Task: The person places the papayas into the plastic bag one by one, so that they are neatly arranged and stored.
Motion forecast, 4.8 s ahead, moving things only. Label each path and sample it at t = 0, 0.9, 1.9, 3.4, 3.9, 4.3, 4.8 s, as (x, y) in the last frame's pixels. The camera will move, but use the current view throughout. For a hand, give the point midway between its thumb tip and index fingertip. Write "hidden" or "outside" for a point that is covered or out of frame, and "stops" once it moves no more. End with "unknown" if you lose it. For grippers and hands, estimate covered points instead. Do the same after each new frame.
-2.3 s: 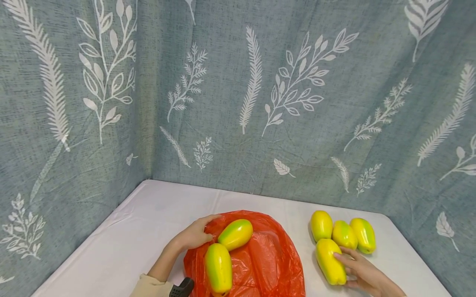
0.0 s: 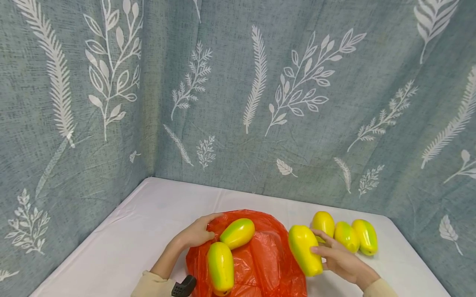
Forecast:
yellow-green papaya: (305, 250) (274, 262) (251, 285) (241, 294) stops
right hand: (299, 234) (265, 244) (245, 277) (235, 290) (244, 275) (259, 247) (287, 226)

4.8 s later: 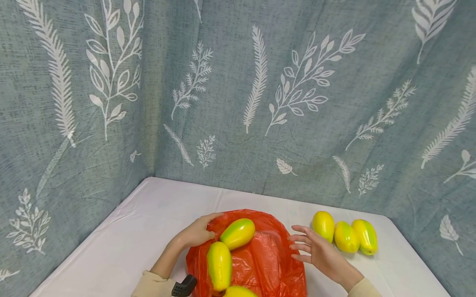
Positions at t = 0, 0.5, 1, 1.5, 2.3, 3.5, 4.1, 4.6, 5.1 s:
right hand: (287, 225) (307, 217) (323, 212) (336, 210) (358, 210) (375, 222) (367, 224) (362, 225) (361, 225)

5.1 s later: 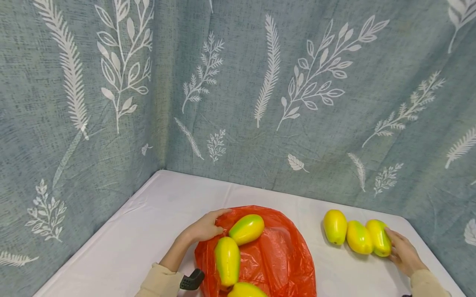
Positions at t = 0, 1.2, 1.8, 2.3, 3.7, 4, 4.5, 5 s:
yellow-green papaya: (379, 238) (393, 238) (396, 228) (390, 222) (352, 215) (347, 216) (339, 218) (327, 223)
right hand: (376, 226) (385, 227) (387, 216) (379, 213) (347, 206) (342, 206) (333, 208) (322, 211)

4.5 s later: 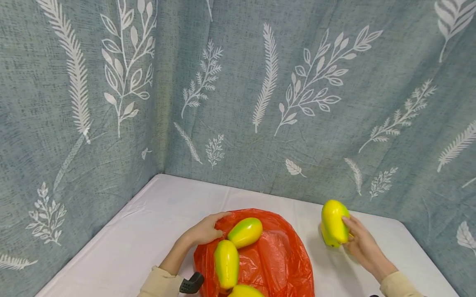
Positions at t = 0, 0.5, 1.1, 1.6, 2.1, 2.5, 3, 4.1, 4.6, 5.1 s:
yellow-green papaya: (335, 221) (324, 226) (306, 228) (289, 236) (279, 240) (272, 245) (265, 251) (255, 262) stops
right hand: (331, 212) (320, 214) (304, 217) (286, 222) (276, 225) (268, 229) (259, 235) (252, 245) (251, 247) (261, 240)

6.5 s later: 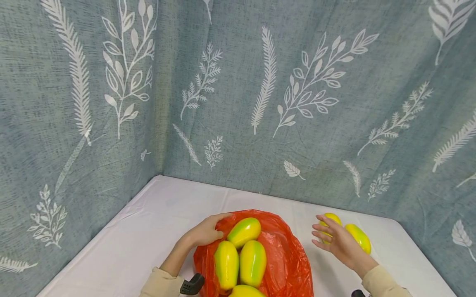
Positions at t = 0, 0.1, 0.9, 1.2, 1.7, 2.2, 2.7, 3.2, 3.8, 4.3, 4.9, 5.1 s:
right hand: (309, 213) (310, 212) (327, 208) (333, 209) (344, 209) (355, 210) (363, 213) (367, 214) (362, 226) (354, 230) (349, 236) (350, 237)

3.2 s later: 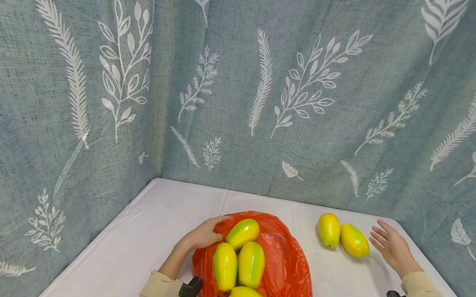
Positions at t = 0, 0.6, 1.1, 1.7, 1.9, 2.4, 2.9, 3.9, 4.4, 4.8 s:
yellow-green papaya: (355, 241) (355, 241) (355, 241) (354, 242) (354, 243) (359, 239) (355, 232) (328, 225) (315, 229) (306, 233)
right hand: (365, 214) (361, 226) (352, 230) (348, 236) (348, 237) (355, 233) (350, 225) (324, 214) (309, 217) (302, 219)

